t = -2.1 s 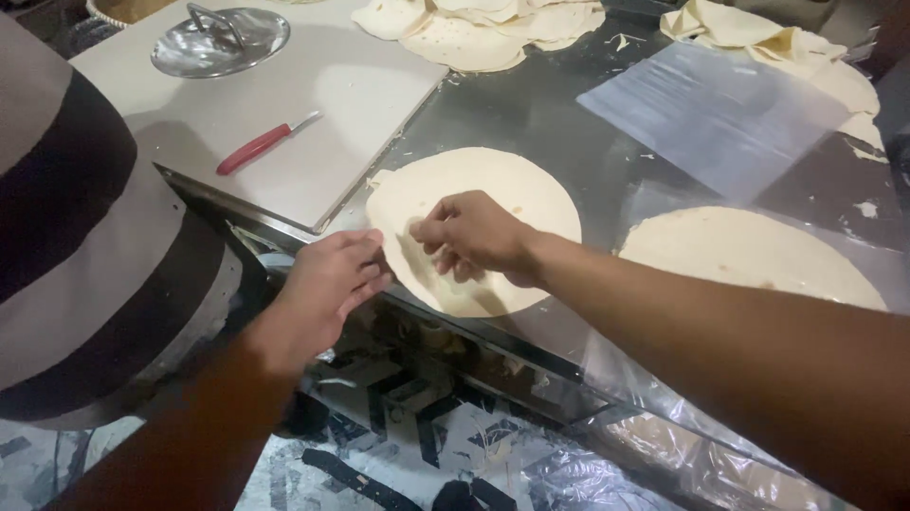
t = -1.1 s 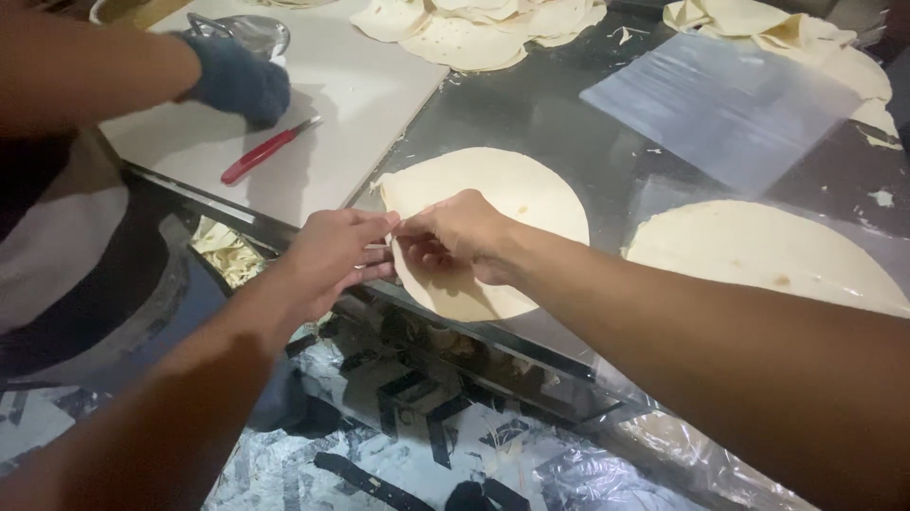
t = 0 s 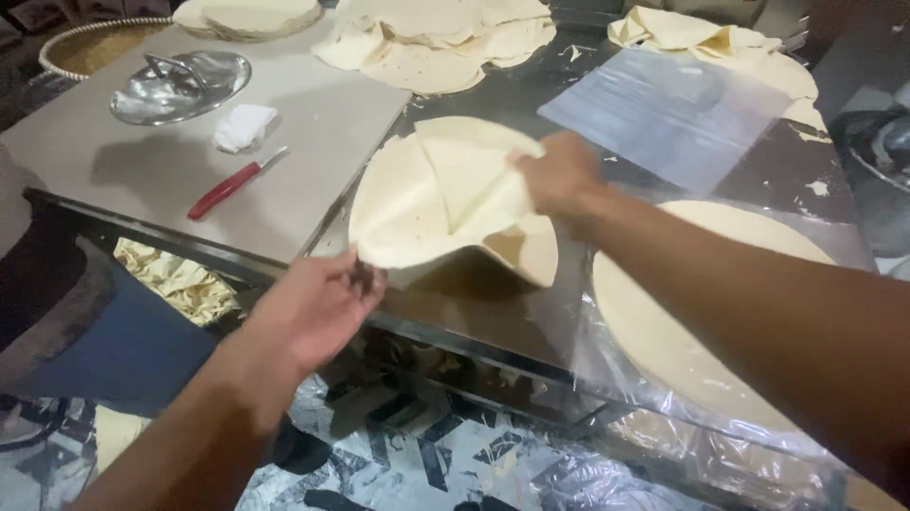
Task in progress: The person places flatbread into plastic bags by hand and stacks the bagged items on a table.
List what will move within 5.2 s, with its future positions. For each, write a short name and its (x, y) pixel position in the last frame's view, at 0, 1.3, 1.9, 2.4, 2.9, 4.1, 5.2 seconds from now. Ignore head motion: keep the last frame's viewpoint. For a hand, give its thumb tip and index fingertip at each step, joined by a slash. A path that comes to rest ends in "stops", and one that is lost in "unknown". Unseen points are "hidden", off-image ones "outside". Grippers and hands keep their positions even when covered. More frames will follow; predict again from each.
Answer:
round flatbread: (462, 192) outside outside (818, 279) (753, 337) (752, 351) (752, 351)
clear plastic sheet: (664, 116) (664, 116) (664, 116) (664, 116) (664, 116) (668, 124) (709, 315)
left hand: (355, 252)/(368, 256) (508, 291)/(457, 249) (814, 252)/outside (688, 267)/(664, 271) (651, 323)/(597, 313) (320, 305)/(314, 314) (734, 356)/(736, 382)
right hand: (511, 159)/(536, 162) outside outside outside/(898, 308) (840, 378)/(846, 399) (675, 161)/(684, 164) (811, 349)/(810, 378)

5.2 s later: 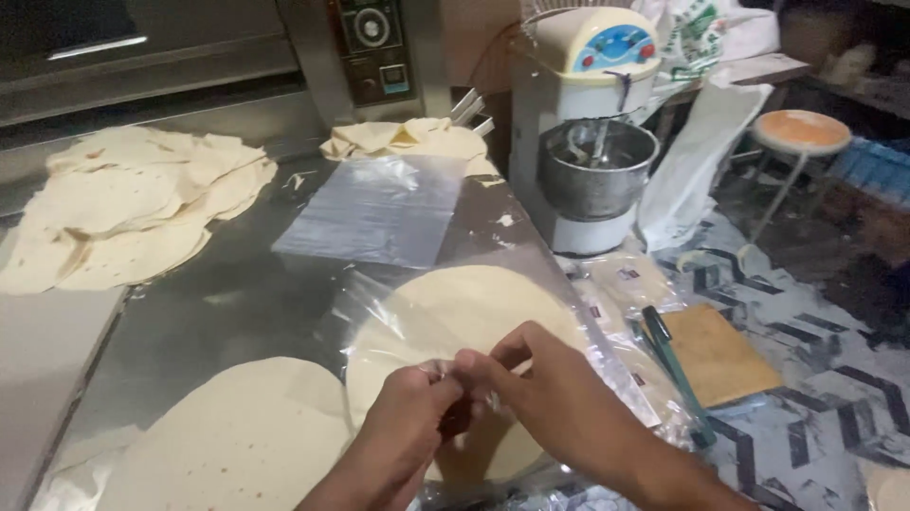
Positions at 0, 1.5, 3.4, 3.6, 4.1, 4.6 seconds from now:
clear plastic sheet: (427, 348) (442, 379) (307, 397) (310, 405) (406, 338) (465, 357)
clear plastic sheet: (427, 348) (444, 366) (452, 170) (390, 205) (373, 202) (373, 202)
left hand: (463, 367)/(477, 385) (399, 398)/(435, 408) (229, 438)/(249, 424) (251, 464)/(267, 441) (351, 345)/(369, 304) (379, 354)/(376, 375)
right hand: (464, 348)/(495, 362) (441, 406)/(443, 388) (490, 146)/(485, 144) (364, 180)/(370, 171) (488, 215)/(447, 316) (552, 315)/(550, 332)

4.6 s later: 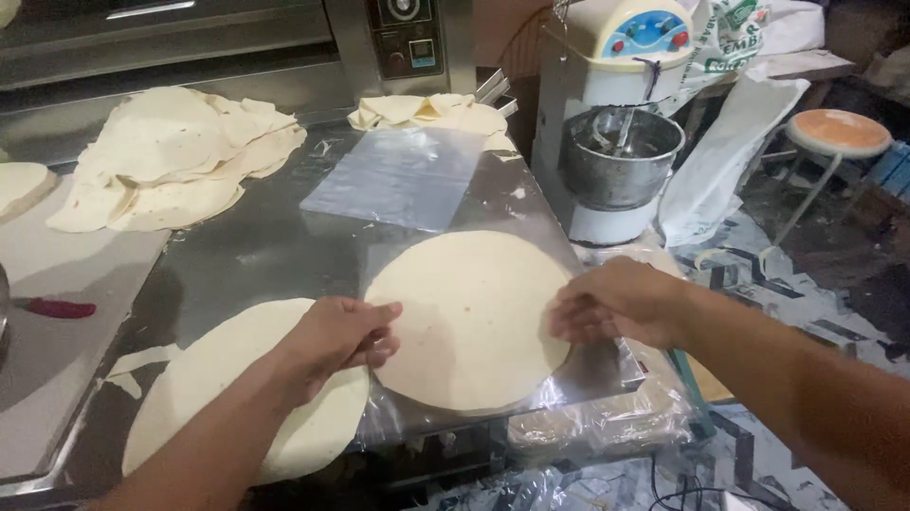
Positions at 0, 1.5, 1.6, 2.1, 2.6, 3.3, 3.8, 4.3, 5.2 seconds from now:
round flatbread: (245, 390) (166, 397) (158, 395) (149, 393) (145, 399) (144, 409) (159, 403) (156, 407) (172, 402)
clear plastic sheet: (476, 319) (480, 298) stops
left hand: (397, 312)/(392, 330) (130, 459)/(161, 442) (134, 439)/(174, 424) (155, 433)/(193, 427) (166, 428)/(200, 417) (187, 442)/(203, 417) (178, 441)/(202, 428) (182, 443)/(192, 441) (169, 445)/(185, 438)
right hand: (562, 291)/(558, 306) (184, 459)/(228, 433) (157, 467)/(206, 427) (182, 427)/(200, 426) (183, 423)/(199, 423) (183, 426)/(198, 433) (190, 429)/(196, 439) (173, 433)/(205, 430) (190, 408)/(204, 415)

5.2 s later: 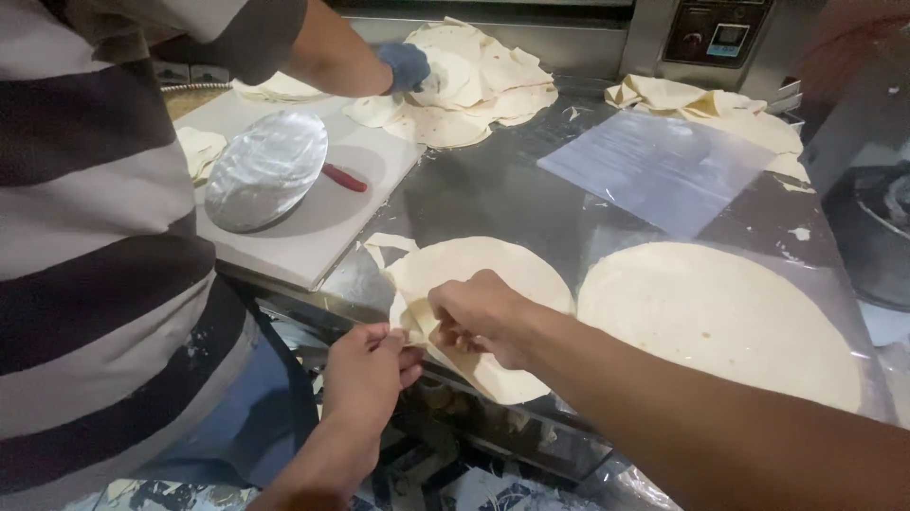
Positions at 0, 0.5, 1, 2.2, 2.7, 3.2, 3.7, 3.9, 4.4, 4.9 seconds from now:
round flatbread: (481, 312) (462, 299) (489, 308) (837, 199) outside (755, 320) (736, 361) (724, 361) (715, 372) (715, 372)
left hand: (398, 331)/(405, 330) (378, 356)/(388, 354) (412, 270)/(425, 277) (501, 297)/(466, 253) (731, 311)/(792, 442) (667, 280)/(659, 284) (639, 353)/(612, 358) (612, 335)/(571, 337) (518, 302)/(506, 302) (496, 285)/(487, 291)
right hand: (432, 311)/(438, 322) (467, 285)/(463, 293) (445, 260)/(457, 294) outside outside (892, 339)/(848, 335) (851, 422)/(843, 437) (823, 360)/(879, 373) (681, 219)/(691, 224) (665, 233)/(679, 231)

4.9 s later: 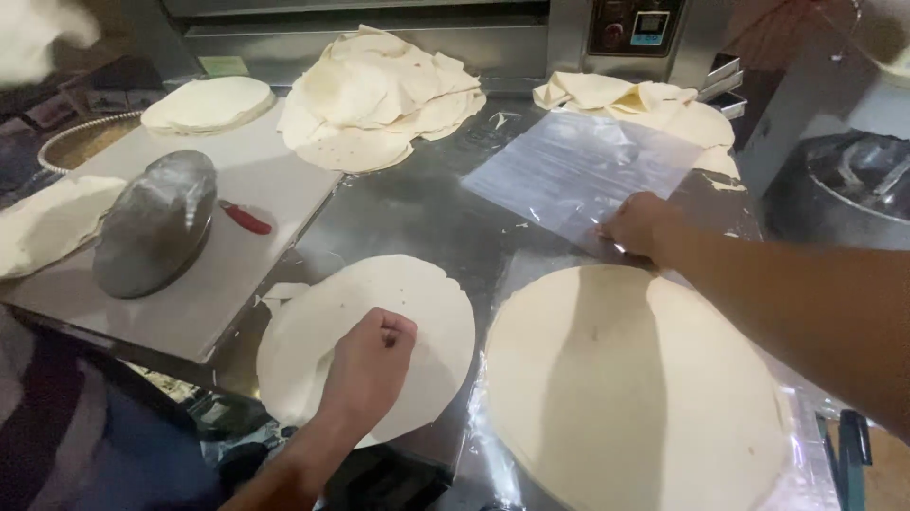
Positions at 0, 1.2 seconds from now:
clear plastic sheet: (583, 177) (601, 223)
left hand: (409, 327)/(403, 332) (569, 246)/(585, 295)
right hand: (598, 238)/(614, 234) (620, 259)/(621, 264)

